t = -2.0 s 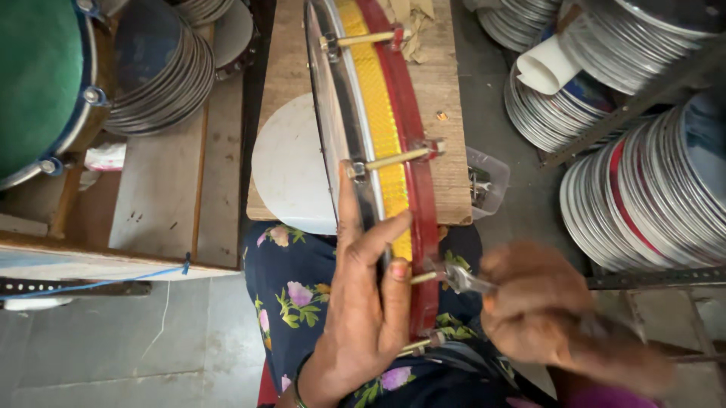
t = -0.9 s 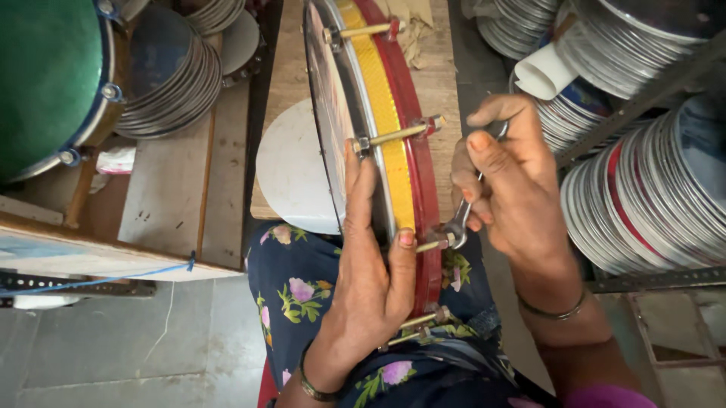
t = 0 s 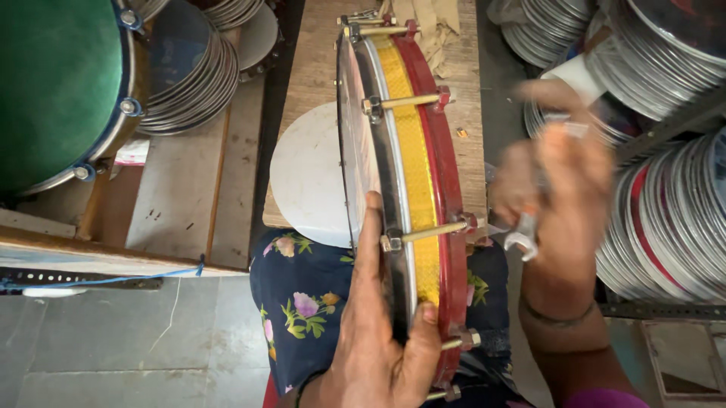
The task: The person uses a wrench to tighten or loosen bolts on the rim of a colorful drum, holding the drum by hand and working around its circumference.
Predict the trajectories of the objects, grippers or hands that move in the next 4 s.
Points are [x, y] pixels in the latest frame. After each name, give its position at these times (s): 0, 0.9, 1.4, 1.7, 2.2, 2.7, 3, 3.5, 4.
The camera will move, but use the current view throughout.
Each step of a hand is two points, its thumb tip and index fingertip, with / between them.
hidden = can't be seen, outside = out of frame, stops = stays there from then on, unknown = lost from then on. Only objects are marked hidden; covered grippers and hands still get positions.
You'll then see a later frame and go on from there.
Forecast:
red and yellow drum: [408, 193] [382, 141] [396, 153] stops
silver open-ended wrench: [539, 193] [451, 169] [476, 190] [570, 222] [538, 286] [553, 287] [533, 286] [462, 191] [535, 280]
left hand: [420, 303]/[358, 211] [407, 257]/[352, 190] [410, 243]/[357, 176] [412, 247]/[367, 175] [421, 251]/[373, 182] [420, 257]/[376, 231] [419, 259]/[375, 242] [408, 255]/[367, 240] [414, 261]/[374, 242]
right hand: [551, 139]/[528, 109] [411, 149]/[392, 121] [463, 147]/[446, 131] [600, 200]/[615, 167] [559, 322]/[566, 309] [555, 325]/[601, 313] [554, 314]/[528, 286] [459, 130]/[449, 120] [542, 310]/[565, 319]

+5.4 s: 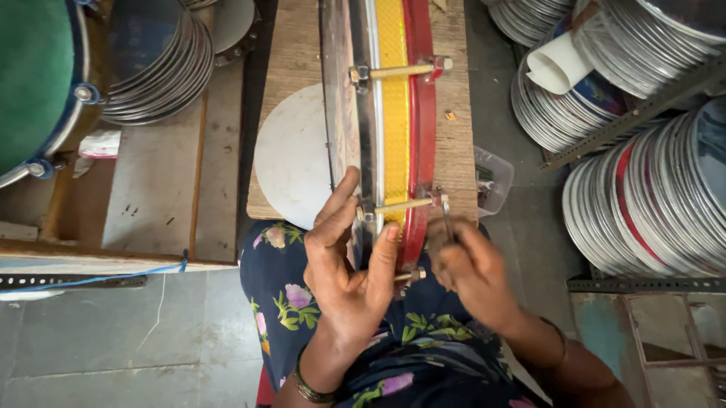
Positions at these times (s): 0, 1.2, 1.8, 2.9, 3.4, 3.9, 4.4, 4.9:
silver open-ended wrench: [449, 227] [452, 237] [512, 194] [517, 199] [442, 202] [485, 252] [441, 190] [465, 233]
left hand: [390, 230]/[353, 205] [387, 222]/[348, 199] [390, 225]/[351, 199] [410, 240]/[372, 220] [396, 238]/[356, 215] [397, 228]/[360, 205] [395, 234]/[358, 213] [396, 225]/[359, 198]
right hand: [454, 240]/[435, 231] [455, 198]/[427, 211] [509, 208]/[517, 191] [547, 141]/[535, 152] [415, 159]/[407, 129] [496, 280]/[509, 255] [427, 100]/[405, 93] [459, 269]/[457, 250]

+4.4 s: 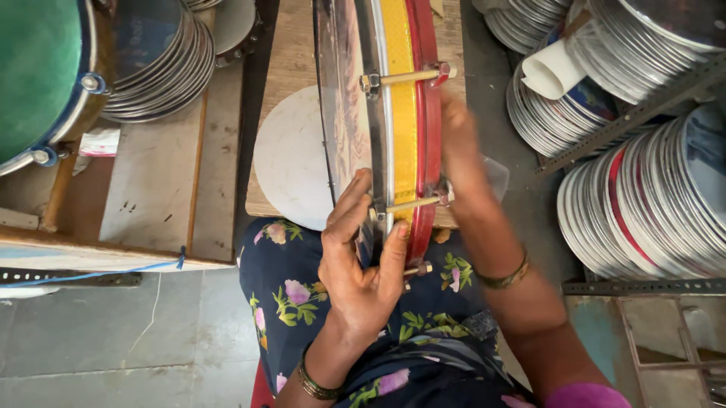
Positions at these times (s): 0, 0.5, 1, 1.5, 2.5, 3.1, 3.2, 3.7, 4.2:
red and yellow drum: [383, 122] [384, 119] [380, 122] [377, 117] [398, 122] [391, 117] [396, 117] [397, 127] [385, 131]
silver open-ended wrench: [445, 187] [467, 229] [451, 132] [443, 183] [496, 137] [449, 197] [452, 209] [523, 159] hidden
left hand: [399, 224]/[364, 203] [400, 216]/[366, 188] [399, 226]/[367, 205] [395, 223]/[358, 196] [414, 224]/[387, 195] [403, 206]/[371, 174] [406, 206]/[376, 173] [408, 225]/[380, 188] [392, 221]/[360, 180]
right hand: [434, 98]/[413, 91] [461, 264]/[459, 246] [459, 94]/[486, 53] [417, 129]/[406, 111] [533, 81]/[511, 89] [450, 208]/[434, 201] [449, 228]/[442, 220] [566, 122]/[576, 100] [415, 175]/[401, 173]

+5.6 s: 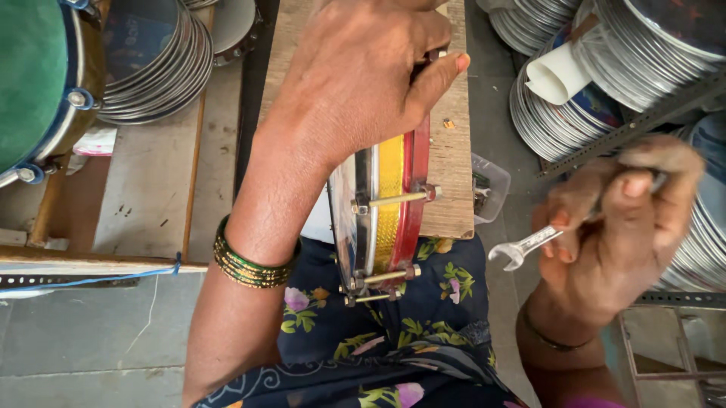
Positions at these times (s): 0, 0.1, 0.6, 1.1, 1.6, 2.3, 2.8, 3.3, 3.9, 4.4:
silver open-ended wrench: [556, 230] [575, 224] [529, 226] [535, 248] [516, 180] [545, 234] [496, 284] [444, 217] [532, 262] [498, 286]
left hand: [456, 66]/[422, 67] [461, 70]/[425, 70] [473, 74]/[450, 69] [464, 25]/[424, 70] [409, 84]/[417, 91] [394, 90]/[413, 94] [392, 87]/[410, 89] [390, 103]/[410, 102] [387, 94]/[406, 92] [390, 94]/[408, 96]
right hand: [639, 183]/[624, 169] [650, 195]/[650, 168] [568, 229]/[602, 211] [552, 266]/[595, 258] [544, 149]/[546, 134] [586, 221]/[621, 208] [478, 305]/[504, 323] [414, 135]/[399, 129] [545, 293]/[568, 280] [485, 326]/[493, 309]

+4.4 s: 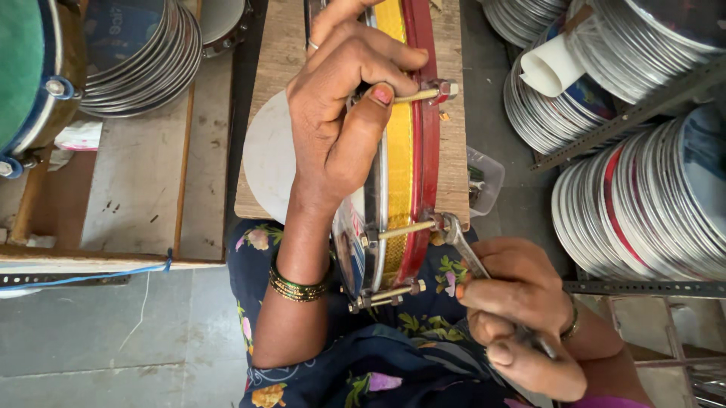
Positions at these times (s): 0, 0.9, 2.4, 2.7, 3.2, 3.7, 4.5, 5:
red and yellow drum: [383, 145] [385, 150] [373, 145] [380, 140] [381, 144] [381, 148] [366, 149] [375, 150]
silver open-ended wrench: [493, 286] [550, 271] [519, 252] [482, 264] [443, 205] [519, 256] [517, 266] [516, 273]
left hand: [382, 94]/[401, 95] [387, 101]/[408, 100] [374, 96]/[393, 96] [381, 91]/[400, 92] [386, 101]/[406, 104] [387, 100]/[407, 101] [370, 103]/[386, 106] [380, 107]/[397, 109]
right hand: [482, 327]/[489, 309] [571, 283]/[645, 275] [535, 287]/[559, 278] [484, 287]/[470, 269] [426, 136]/[411, 123] [521, 274]/[574, 280] [373, 209]/[366, 154] [510, 282]/[560, 305]

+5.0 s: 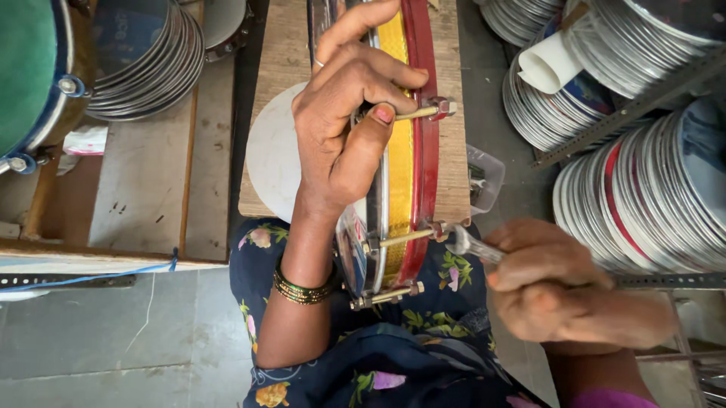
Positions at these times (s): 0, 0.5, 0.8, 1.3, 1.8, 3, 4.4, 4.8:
silver open-ended wrench: [522, 270] [517, 223] [523, 237] [534, 263] [510, 234] [502, 292] hidden [505, 206]
left hand: [389, 108]/[405, 110] [396, 111]/[414, 114] [403, 123]/[416, 127] [398, 116]/[416, 119] [395, 117]/[411, 120] [400, 134]/[409, 141] [405, 135]/[412, 140] [372, 131]/[386, 134]
right hand: [516, 279]/[566, 301] [529, 208]/[531, 200] [410, 150]/[404, 148] [521, 262]/[576, 235] [510, 234]/[515, 232] [500, 318]/[528, 333] [424, 161]/[410, 156] [526, 199]/[525, 187]

